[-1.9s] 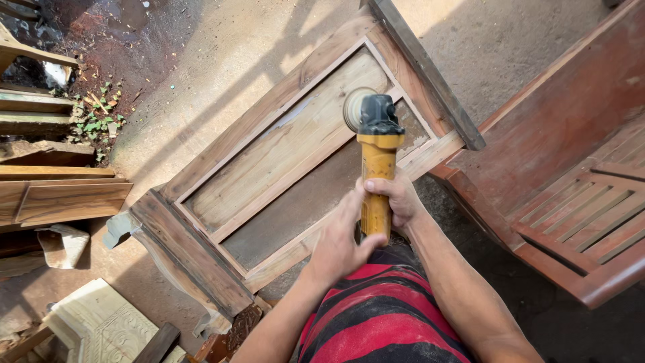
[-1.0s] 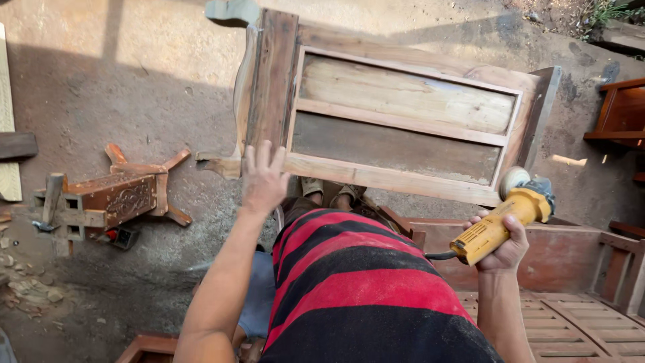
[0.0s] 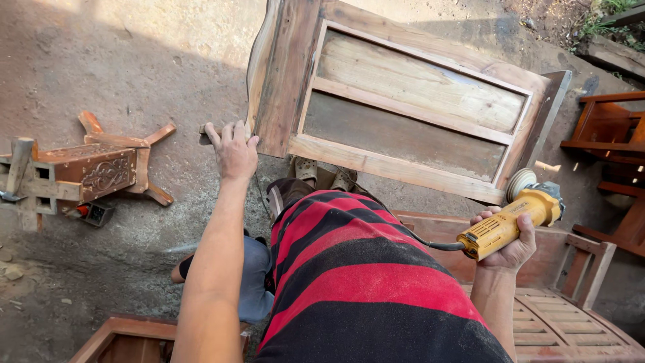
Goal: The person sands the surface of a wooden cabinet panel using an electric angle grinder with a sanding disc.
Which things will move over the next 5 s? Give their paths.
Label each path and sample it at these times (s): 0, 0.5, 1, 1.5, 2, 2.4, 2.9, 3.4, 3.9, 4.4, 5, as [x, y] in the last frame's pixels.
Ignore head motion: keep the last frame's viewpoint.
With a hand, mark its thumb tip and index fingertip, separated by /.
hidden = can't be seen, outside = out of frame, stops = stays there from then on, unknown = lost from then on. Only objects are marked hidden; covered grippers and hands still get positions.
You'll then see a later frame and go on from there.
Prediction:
yellow angle grinder with sanding disc: [514, 219] [535, 211] [525, 173] [478, 158] [419, 132] [369, 139] [346, 139] [400, 155] [360, 144] [344, 147] [347, 148]
left hand: [256, 139]/[242, 121] [268, 147]/[259, 121] [265, 142]/[252, 118] [406, 200]/[406, 163] [404, 206]/[422, 187] [357, 165]/[355, 163] [345, 150]/[360, 157] [399, 163]/[408, 175] [358, 153]/[369, 162] [344, 155]/[357, 164] [347, 156]/[362, 164]
right hand: [525, 216]/[506, 205] [541, 213]/[519, 203] [506, 194]/[501, 179] [467, 175]/[458, 167] [413, 155]/[404, 152] [368, 168]/[365, 158] [347, 166]/[347, 153] [397, 177]/[396, 169] [363, 170]/[361, 159] [348, 171]/[348, 160] [350, 173]/[351, 161]

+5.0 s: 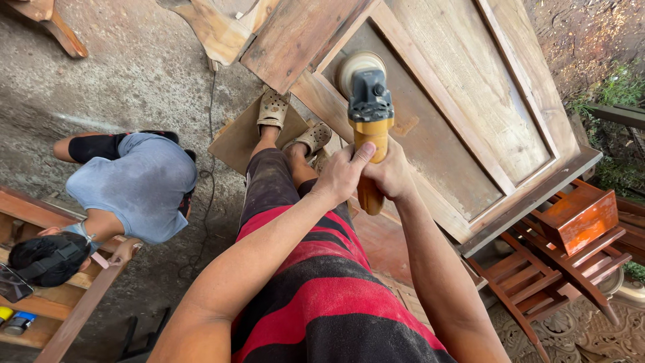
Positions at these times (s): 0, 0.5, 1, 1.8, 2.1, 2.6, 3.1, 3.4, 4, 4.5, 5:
yellow angle grinder with sanding disc: [370, 127] [419, 171] [396, 144] [376, 139] [406, 165] [397, 145] [371, 120] [400, 139] [430, 189] [366, 113] [406, 142]
left hand: [371, 143]/[370, 152] [421, 186]/[409, 189] [398, 160]/[383, 168] [378, 154]/[370, 164] [408, 179]/[395, 185] [399, 160]/[389, 172] [372, 131]/[372, 150] [402, 151]/[401, 168] [433, 202]/[405, 211] [369, 126]/[361, 145] [410, 155]/[396, 171]
right hand: [358, 160]/[362, 143] [404, 197]/[409, 181] [385, 176]/[384, 158] [363, 171]/[367, 154] [392, 191]/[394, 175] [388, 178]/[387, 160] [362, 153]/[364, 138] [387, 168]/[391, 155] [418, 211]/[414, 195] [359, 149]/[359, 133] [394, 168]/[395, 157]

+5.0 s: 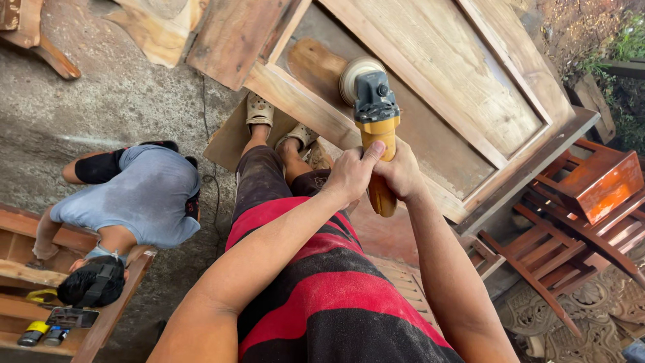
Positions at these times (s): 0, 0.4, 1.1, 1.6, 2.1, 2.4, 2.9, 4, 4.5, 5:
yellow angle grinder with sanding disc: [376, 129] [416, 159] [346, 106] [352, 110] [410, 154] [428, 171] [341, 110] [425, 172] [331, 106] [347, 128]
left hand: [379, 142]/[373, 159] [420, 169]/[397, 188] [349, 119]/[343, 134] [358, 122]/[357, 138] [418, 165]/[409, 175] [434, 179]/[400, 189] [345, 128]/[347, 137] [429, 181]/[395, 189] [334, 124]/[325, 140] [348, 143]/[344, 157]
right hand: [367, 157]/[368, 146] [407, 181]/[406, 169] [341, 138]/[340, 124] [344, 141]/[346, 125] [402, 178]/[401, 166] [415, 188]/[412, 179] [336, 147]/[336, 125] [411, 190]/[407, 183] [324, 141]/[325, 124] [335, 157]/[339, 142]

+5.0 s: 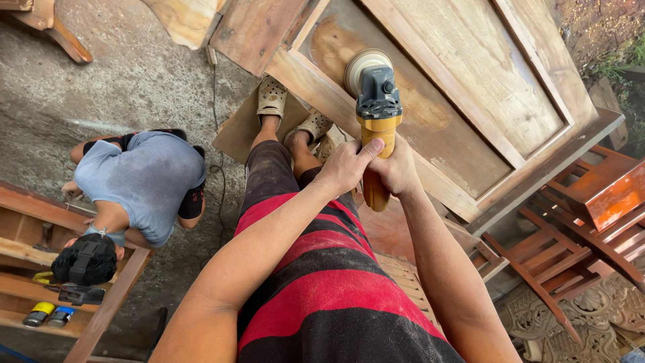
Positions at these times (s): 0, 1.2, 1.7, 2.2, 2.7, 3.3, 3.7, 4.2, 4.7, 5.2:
yellow angle grinder with sanding disc: [378, 126] [378, 119] [327, 94] [331, 90] [338, 102] [342, 112] [374, 127] [324, 92] [348, 111] [398, 135]
left hand: [380, 141]/[371, 155] [382, 135]/[362, 149] [332, 109]/[331, 128] [333, 106]/[332, 125] [340, 114]/[340, 130] [346, 124]/[349, 134] [377, 141]/[368, 154] [328, 105]/[330, 123] [351, 123]/[351, 133] [403, 149]/[391, 160]
right hand: [365, 154]/[368, 139] [368, 152]/[368, 133] [319, 129]/[322, 112] [323, 128]/[327, 109] [329, 137]/[331, 118] [335, 145]/[340, 123] [364, 159]/[363, 139] [319, 129]/[322, 108] [338, 139]/[343, 124] [387, 160]/[390, 147]

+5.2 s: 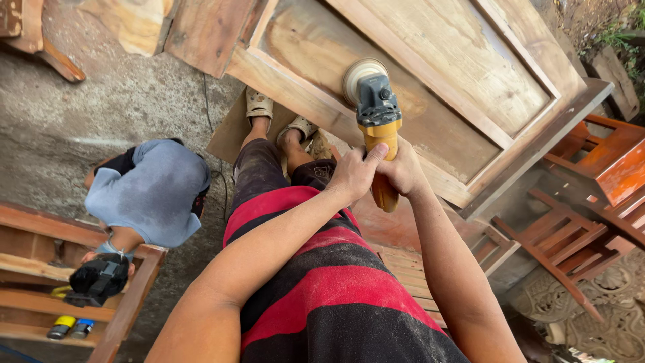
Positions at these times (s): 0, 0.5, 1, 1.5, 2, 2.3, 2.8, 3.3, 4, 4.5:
yellow angle grinder with sanding disc: [379, 132] [421, 169] [346, 119] [385, 153] [432, 194] [417, 183] [412, 176] [437, 194] [376, 149] [422, 173]
left hand: [384, 145]/[376, 157] [426, 176]/[395, 184] [350, 133]/[343, 140] [389, 167]/[380, 177] [438, 204]/[411, 210] [424, 197]/[396, 203] [415, 188]/[403, 196] [442, 204]/[406, 204] [381, 163]/[366, 169] [429, 183]/[399, 191]
right hand: [370, 157]/[373, 145] [408, 184]/[406, 175] [341, 150]/[341, 135] [375, 177]/[378, 163] [422, 209]/[419, 198] [409, 204]/[405, 193] [401, 197]/[400, 187] [427, 209]/[423, 202] [368, 174]/[369, 160] [412, 191]/[409, 182]

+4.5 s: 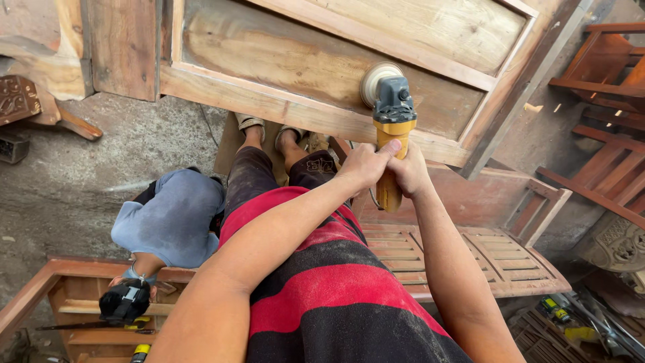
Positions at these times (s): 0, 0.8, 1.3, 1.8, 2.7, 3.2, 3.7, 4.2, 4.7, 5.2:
yellow angle grinder with sanding disc: [392, 132] [262, 102] [315, 114] [381, 130] [299, 113] [329, 134] [373, 145] [390, 146] [310, 128] [235, 110]
left hand: [398, 141]/[378, 158] [268, 114]/[280, 132] [319, 124]/[319, 148] [388, 140]/[365, 159] [304, 127]/[301, 148] [331, 146]/[332, 159] [378, 157]/[367, 168] [394, 158]/[383, 162] [312, 142]/[314, 150] [234, 123]/[260, 134]
right hand: [383, 155]/[382, 146] [262, 137]/[266, 120] [311, 142]/[314, 133] [372, 154]/[371, 148] [295, 145]/[297, 131] [321, 160]/[326, 147] [365, 169]/[366, 156] [382, 172]/[378, 158] [304, 156]/[305, 139] [234, 144]/[240, 115]

